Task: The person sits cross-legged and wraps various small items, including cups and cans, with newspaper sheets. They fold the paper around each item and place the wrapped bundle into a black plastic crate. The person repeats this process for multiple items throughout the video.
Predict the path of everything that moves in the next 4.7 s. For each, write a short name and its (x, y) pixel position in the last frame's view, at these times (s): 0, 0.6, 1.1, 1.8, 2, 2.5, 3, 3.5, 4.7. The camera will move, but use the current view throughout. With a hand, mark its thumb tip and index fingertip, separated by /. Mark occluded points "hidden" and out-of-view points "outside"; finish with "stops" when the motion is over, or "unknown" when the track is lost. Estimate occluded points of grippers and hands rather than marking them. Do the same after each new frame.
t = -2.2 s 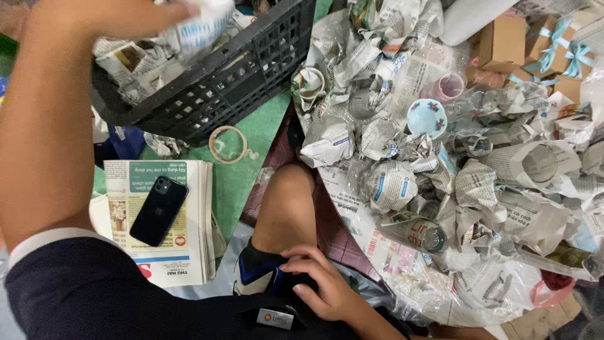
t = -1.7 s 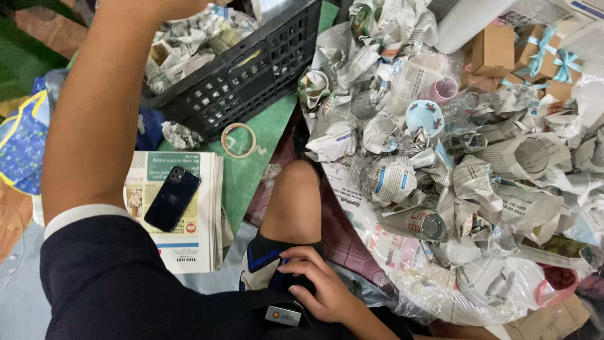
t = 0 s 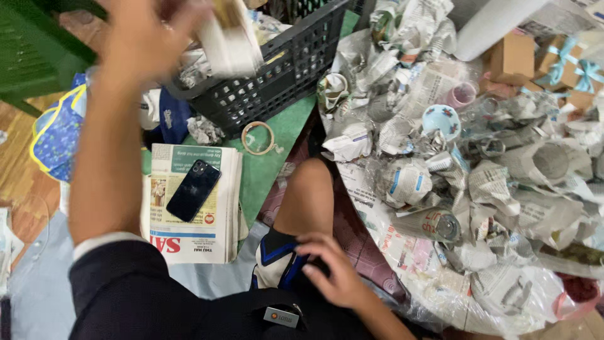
newspaper sheet with blue panel: (229, 40) (396, 270) (410, 288) (372, 290) (383, 298) (384, 283) (390, 297) (379, 285) (402, 295)
left hand: (194, 17)/(191, 5) (411, 287)/(433, 264) (403, 297)/(416, 273) (377, 265)/(378, 262) (381, 271)/(385, 259) (369, 252)/(367, 246) (381, 271)/(376, 269) (373, 247)/(373, 243) (397, 303)/(413, 281)
right hand: (306, 268)/(301, 250) (383, 287)/(376, 274) (449, 308)/(435, 283) (400, 333)/(397, 327) outside/(406, 335) (424, 307)/(430, 326) (382, 326)/(404, 315) (386, 320)/(394, 317) (411, 305)/(410, 289)

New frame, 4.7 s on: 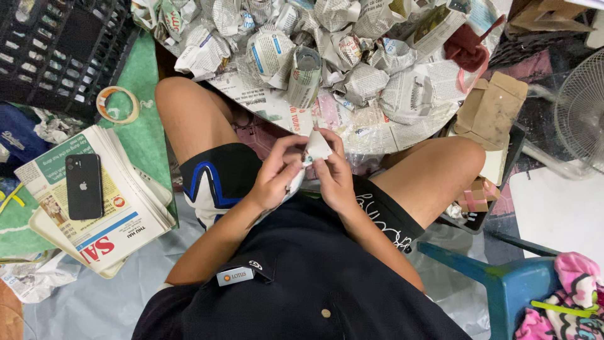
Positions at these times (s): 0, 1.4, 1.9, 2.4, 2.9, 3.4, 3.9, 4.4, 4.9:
light blue patterned cup: outside outside outside outside (246, 51) (201, 142) (208, 159) (193, 147) (191, 157)
newspaper sheet with blue panel: (310, 159) (191, 151) (196, 150) (194, 151) (208, 152) (188, 137) (215, 136) (203, 144) (180, 166)
left hand: (299, 163)/(304, 138) (246, 164)/(235, 128) (253, 158)/(243, 132) (249, 156)/(242, 136) (249, 161)/(247, 153) (155, 171)/(136, 161) (190, 175)/(184, 153) (213, 176)/(194, 154) (180, 144)/(180, 112)
right hand: (315, 159)/(309, 148) (259, 122)/(263, 117) outside outside unknown

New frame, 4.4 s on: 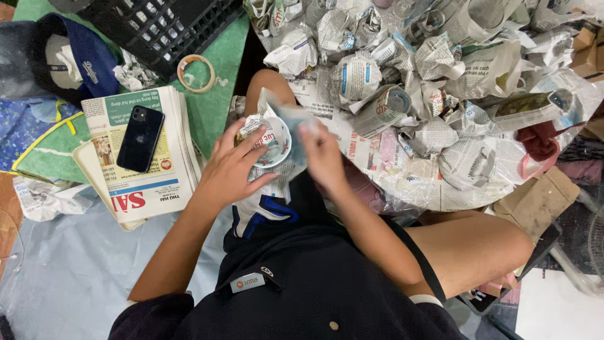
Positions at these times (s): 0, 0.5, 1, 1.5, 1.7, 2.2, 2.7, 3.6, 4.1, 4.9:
newspaper sheet with blue panel: (277, 144) (255, 159) (263, 155) (259, 156) (262, 160) (262, 152) (291, 133) (398, 46) stops
left hand: (274, 176)/(264, 149) (258, 136)/(272, 109) (263, 130)/(271, 115) (265, 134)/(264, 114) (245, 156)/(241, 147) (263, 175)/(263, 190) (277, 174)/(290, 151) (361, 62)/(382, 62) outside outside
right hand: (299, 129)/(295, 128) (266, 197)/(262, 151) (296, 161)/(295, 154) (282, 144)/(261, 119) (286, 147)/(260, 118) (284, 150)/(262, 122) (298, 148)/(301, 111) (385, 165)/(395, 153) (308, 162)/(309, 148) (283, 133)/(281, 118)

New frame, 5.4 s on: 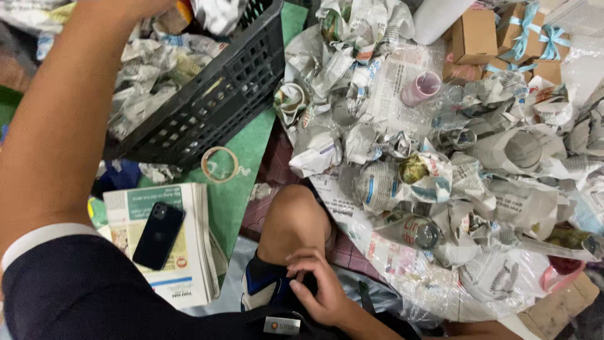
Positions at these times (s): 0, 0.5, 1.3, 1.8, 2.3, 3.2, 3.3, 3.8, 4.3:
newspaper sheet with black-and-white photo: hidden hidden hidden hidden hidden (383, 297) (406, 321) outside (377, 334)
small folded newspaper scrap: hidden hidden (146, 94) (202, 119) (253, 141) stops
left hand: outside/(170, 6) (153, 79)/(148, 57) (130, 94)/(118, 84) unknown
right hand: (293, 284)/(293, 270) (290, 299)/(290, 284) (277, 303)/(274, 287) (275, 309)/(272, 294) (298, 292)/(296, 276) (430, 289)/(426, 283) (432, 294)/(433, 286) (416, 315)/(423, 313) (426, 323)/(433, 323)

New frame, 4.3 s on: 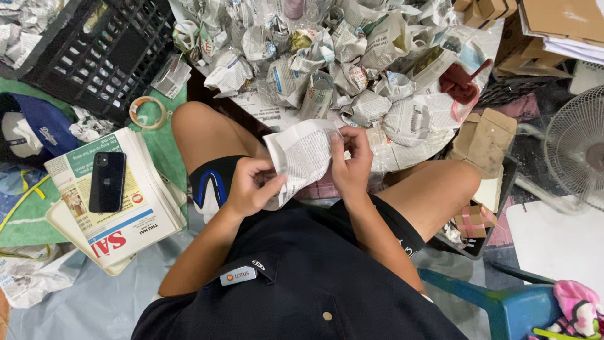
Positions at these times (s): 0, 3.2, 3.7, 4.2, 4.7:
pink cup: (294, 8) hidden (205, 82) (214, 138) (209, 131)
newspaper sheet with black-and-white photo: (302, 159) (234, 152) (240, 174) (243, 186) (226, 182)
left hand: (284, 177)/(287, 175) (226, 133)/(211, 113) (211, 138)/(205, 124) (210, 151)/(204, 130) (213, 152)/(194, 121)

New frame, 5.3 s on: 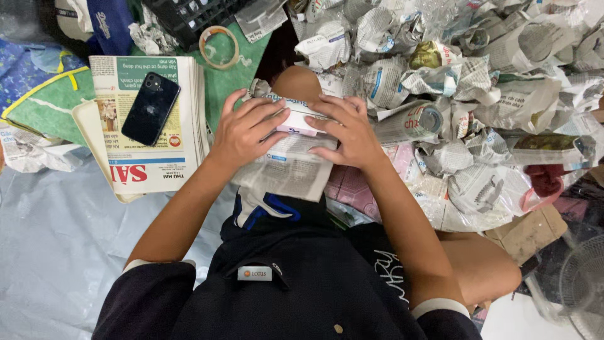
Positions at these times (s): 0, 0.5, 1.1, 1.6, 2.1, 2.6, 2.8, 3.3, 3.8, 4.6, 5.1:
newspaper sheet with black-and-white photo: (288, 156) (286, 152) (297, 164) (287, 177) (343, 196) outside outside outside outside outside hidden
newspaper piece with red letters: hidden hidden hidden hidden hidden hidden hidden hidden hidden (265, 16) (301, 98)
left hand: (284, 134)/(285, 112) (280, 141)/(289, 111) (279, 164)/(293, 146) (274, 194)/(261, 173) (331, 206)/(332, 176) outside outside (425, 7)/outside unknown
right hand: (312, 148)/(309, 121) (304, 151)/(301, 112) (299, 171)/(306, 139) (294, 196)/(296, 185) (332, 240)/(337, 216) (434, 158)/(476, 119) (399, 160)/(426, 134) (372, 147)/(387, 120) (317, 149)/(321, 120) (301, 91)/(307, 62) (323, 125)/(336, 97)

